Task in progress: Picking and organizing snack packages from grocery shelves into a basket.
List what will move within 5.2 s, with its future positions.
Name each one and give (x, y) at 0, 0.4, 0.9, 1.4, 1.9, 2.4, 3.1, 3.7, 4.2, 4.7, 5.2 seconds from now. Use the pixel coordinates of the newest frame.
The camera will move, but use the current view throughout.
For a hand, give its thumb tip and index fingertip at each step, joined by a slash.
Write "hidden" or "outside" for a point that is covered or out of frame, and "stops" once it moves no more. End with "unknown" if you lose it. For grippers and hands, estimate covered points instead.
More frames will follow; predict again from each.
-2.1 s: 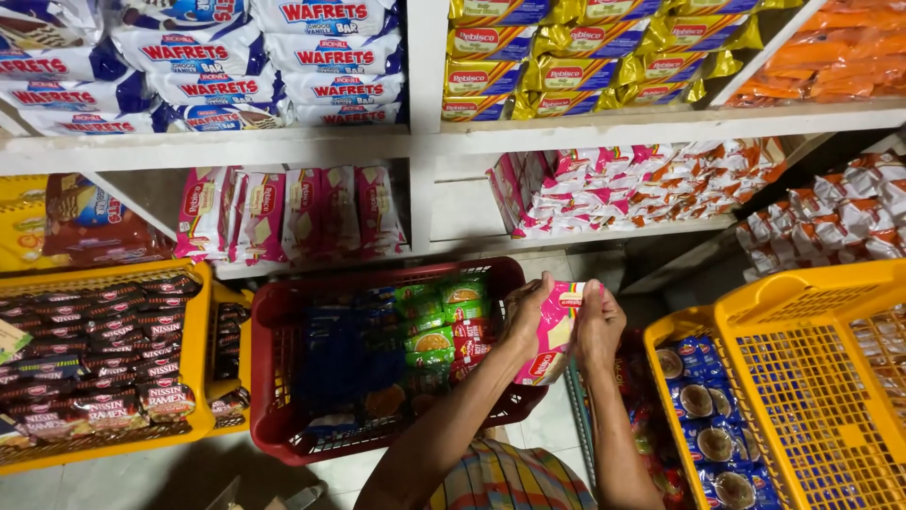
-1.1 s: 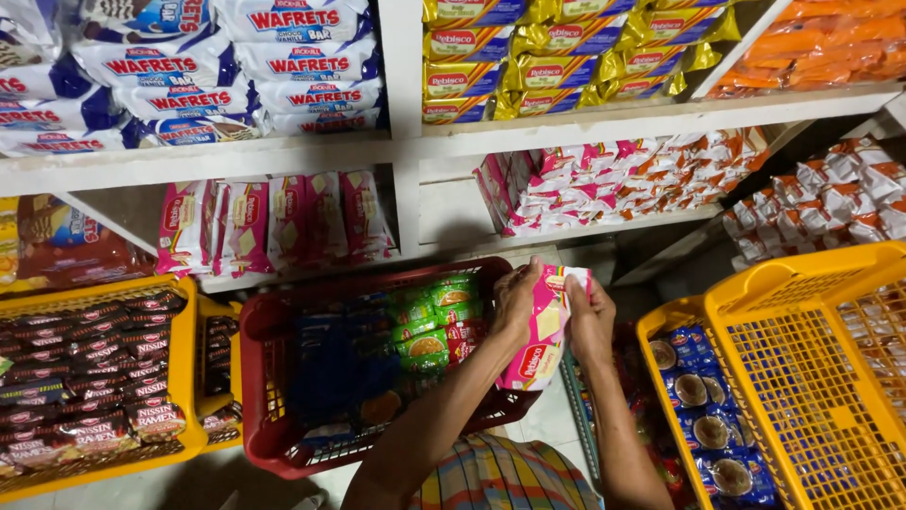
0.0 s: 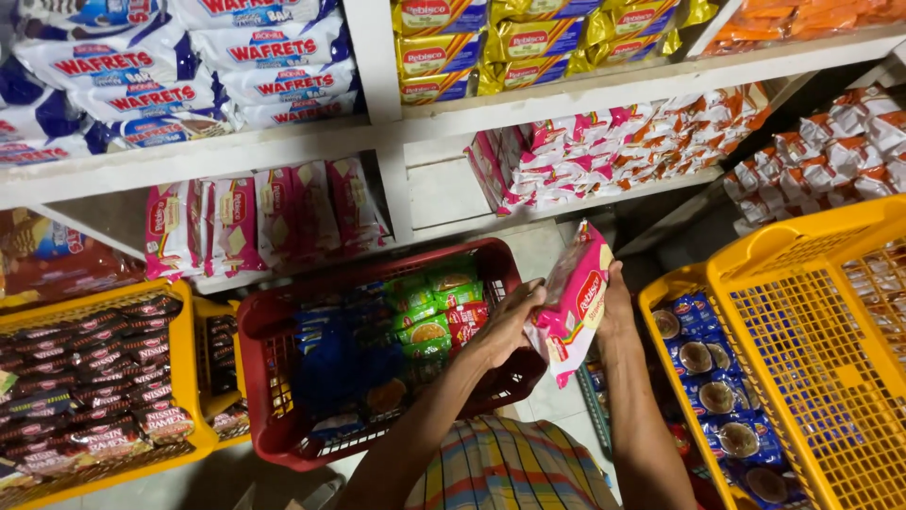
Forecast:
pink and white Rebisco snack pack: (573, 302) (586, 290) (576, 298) (542, 324) (342, 347) (189, 270) (180, 234) (192, 233) (197, 229) stops
left hand: (549, 282)/(547, 274) (551, 313)/(532, 305) (512, 316)/(514, 316) (523, 365)/(505, 348) (384, 383)/(369, 378) (264, 299)/(252, 305) (248, 257)/(247, 254) (246, 240)/(223, 241) (196, 267)/(208, 251) (328, 368)/(336, 384) (366, 380)/(373, 375)
right hand: (618, 267)/(596, 265) (641, 265)/(624, 256) (633, 259)/(611, 258) (600, 265)/(571, 264) (398, 362)/(393, 328) (269, 292)/(281, 257) (255, 257)/(256, 223) (331, 294)/(341, 292) (509, 390)/(506, 385) (539, 173)/(531, 177) (505, 112)/(499, 117)

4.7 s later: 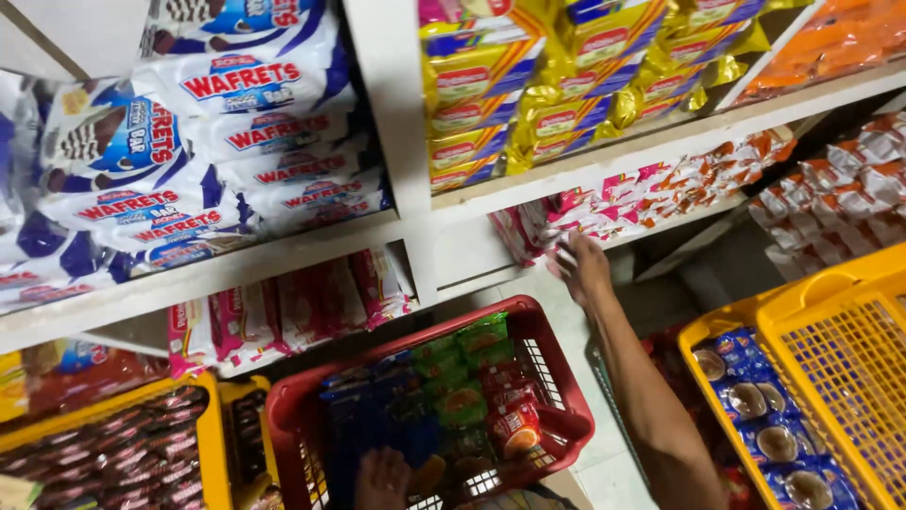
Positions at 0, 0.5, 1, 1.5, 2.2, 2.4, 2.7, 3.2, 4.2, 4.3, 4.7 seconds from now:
pink and white Rebisco snack pack: hidden (513, 212) (527, 254) (551, 391) (562, 410) (556, 425) (565, 424) (603, 419) (641, 413) stops
left hand: (362, 449)/(372, 468) (403, 461)/(410, 456) (425, 441)/(433, 425) (536, 370)/(517, 329) (574, 444)/(544, 385) (555, 454)/(542, 399) (555, 427)/(554, 414) (591, 415)/(591, 412) (623, 386)/(624, 386) (618, 377)/(625, 395) (637, 377)/(635, 378)
right hand: (575, 234)/(565, 237) (529, 169)/(524, 174) (546, 279)/(535, 279) (565, 449)/(551, 465) (598, 394)/(594, 382) (594, 403)/(588, 400) (608, 419)/(601, 414) (631, 401)/(627, 395) (646, 390)/(656, 392) (634, 399)/(652, 389) (650, 380)/(651, 375)

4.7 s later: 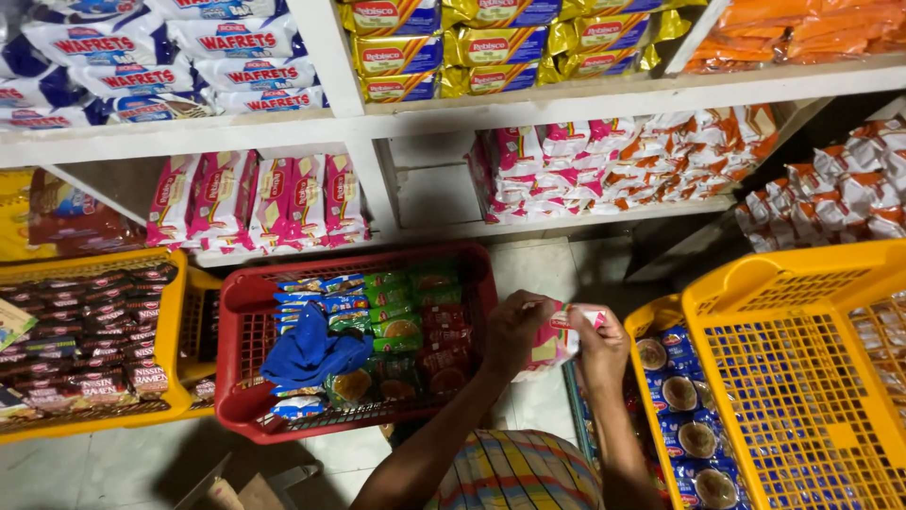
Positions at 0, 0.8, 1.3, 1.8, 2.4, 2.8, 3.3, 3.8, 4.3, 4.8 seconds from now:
pink and white Rebisco snack pack: (556, 337) (552, 333) (556, 326) (545, 324) (562, 315) (569, 302) (598, 303) (576, 308) (537, 325) (533, 321)
left hand: (556, 306)/(555, 307) (529, 286)/(532, 316) (565, 307)/(556, 293) (564, 304)/(549, 294) (569, 309)/(544, 276) (580, 334)/(550, 291) (547, 348)/(521, 303) (544, 307)/(542, 305) (543, 294)/(547, 298) (524, 291)/(524, 294)
right hand: (571, 314)/(574, 311) (611, 286)/(577, 308) (602, 294)/(583, 309) (578, 301)/(567, 308) (618, 283)/(597, 299) (621, 282)/(613, 266) (672, 294)/(635, 284) (617, 331)/(589, 318) (580, 327)/(609, 281) (565, 294)/(556, 300)

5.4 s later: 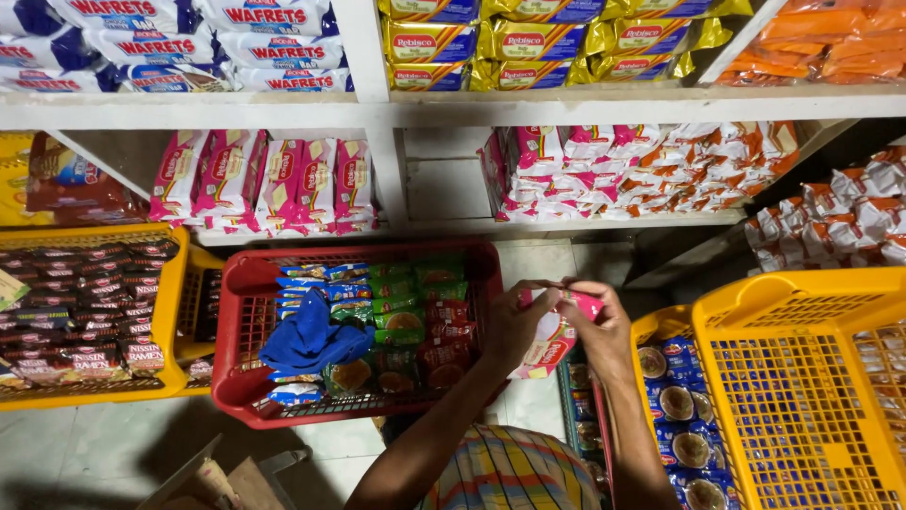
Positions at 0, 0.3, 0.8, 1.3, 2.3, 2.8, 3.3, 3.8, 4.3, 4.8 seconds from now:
pink and white Rebisco snack pack: (552, 331) (557, 334) (551, 338) (555, 339) (561, 327) (557, 329) (553, 333) (605, 311) (602, 313) (583, 316)
left hand: (562, 291)/(561, 286) (563, 293)/(570, 293) (544, 276)/(548, 301) (545, 277)/(553, 299) (553, 274)/(553, 279) (563, 280)/(559, 291) (531, 262)/(536, 271) (546, 318)/(552, 306) (552, 332)/(543, 329) (558, 345)/(553, 340)
right hand: (559, 307)/(577, 289) (595, 289)/(584, 301) (587, 290)/(577, 303) (589, 287)/(577, 306) (612, 291)/(605, 299) (597, 299)/(587, 299) (574, 306)/(587, 278) (694, 275)/(654, 269) (682, 301)/(644, 295) (613, 293)/(586, 295)

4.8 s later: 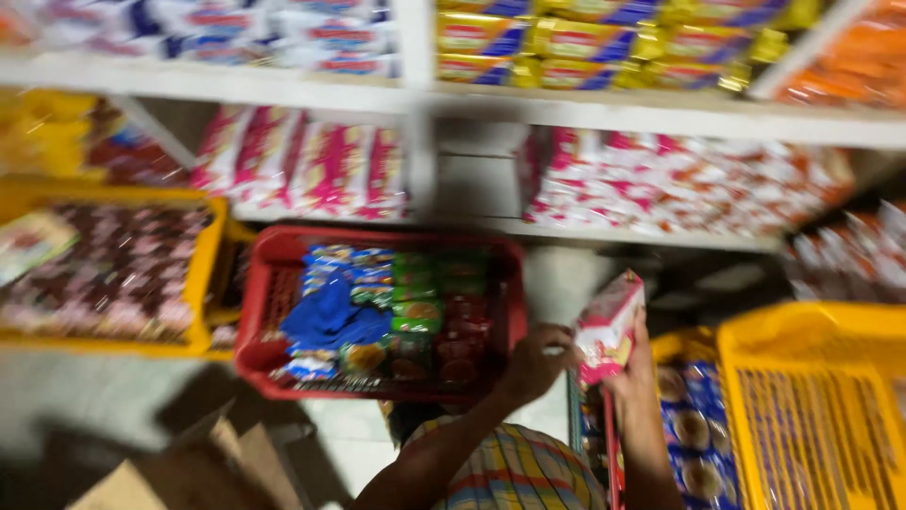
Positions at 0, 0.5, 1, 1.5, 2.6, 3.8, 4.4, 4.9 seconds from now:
pink and white Rebisco snack pack: (607, 329) (437, 304) (280, 178) (298, 165) (271, 139) (301, 147) stops
pink and white Rebisco snack pack: (572, 153) (572, 153) hidden hidden hidden hidden (545, 172) (554, 149)
left hand: (580, 355)/(576, 350) (452, 374)/(435, 337) (325, 258)/(308, 242) (301, 232)/(313, 227) (333, 214)/(314, 201) (327, 247)/(327, 231) (428, 321)/(427, 308) (435, 341)/(436, 333)
right hand: (641, 309)/(612, 308) (474, 301)/(467, 300) (343, 201)/(339, 187) (338, 164)/(345, 163) (325, 173)/(328, 156) (394, 284)/(402, 272) (574, 176)/(579, 184) (578, 156)/(575, 158)

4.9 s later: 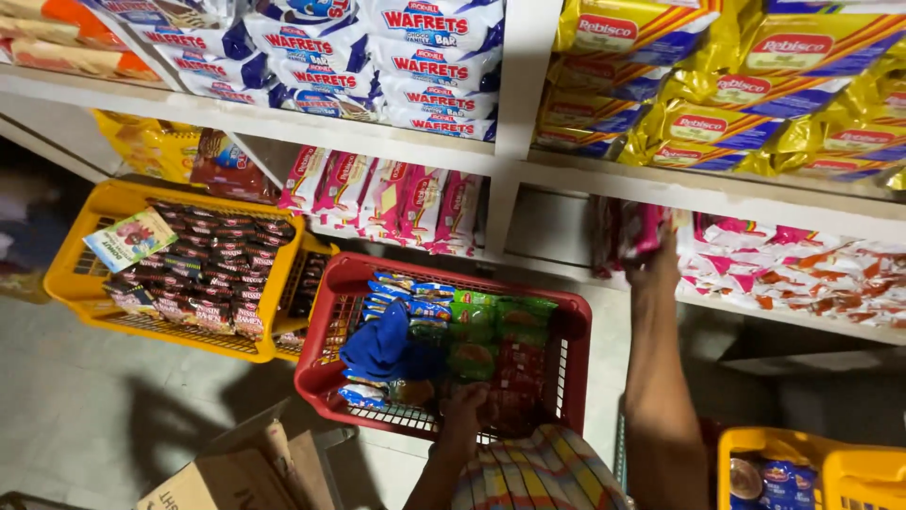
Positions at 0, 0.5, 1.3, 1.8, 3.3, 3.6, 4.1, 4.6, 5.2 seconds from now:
pink and white Rebisco snack pack: (647, 229) (593, 344) (614, 401) (566, 460) (574, 430) (583, 432) (596, 442) (572, 442) (580, 448)
left hand: (482, 392)/(484, 383) (544, 318)/(537, 295) (643, 418)/(641, 357) (585, 445)/(591, 392) (599, 372)/(610, 378) (596, 381)/(609, 392) (610, 423)/(615, 401) (600, 429)/(599, 407) (612, 445)/(610, 434)
right hand: (668, 224)/(663, 223) (604, 415)/(599, 385) (666, 409)/(671, 384) (620, 427)/(613, 419) (641, 430)/(651, 406) (652, 441)/(649, 434) (651, 433)/(648, 438) (655, 434)/(637, 443) (665, 439)/(639, 442)

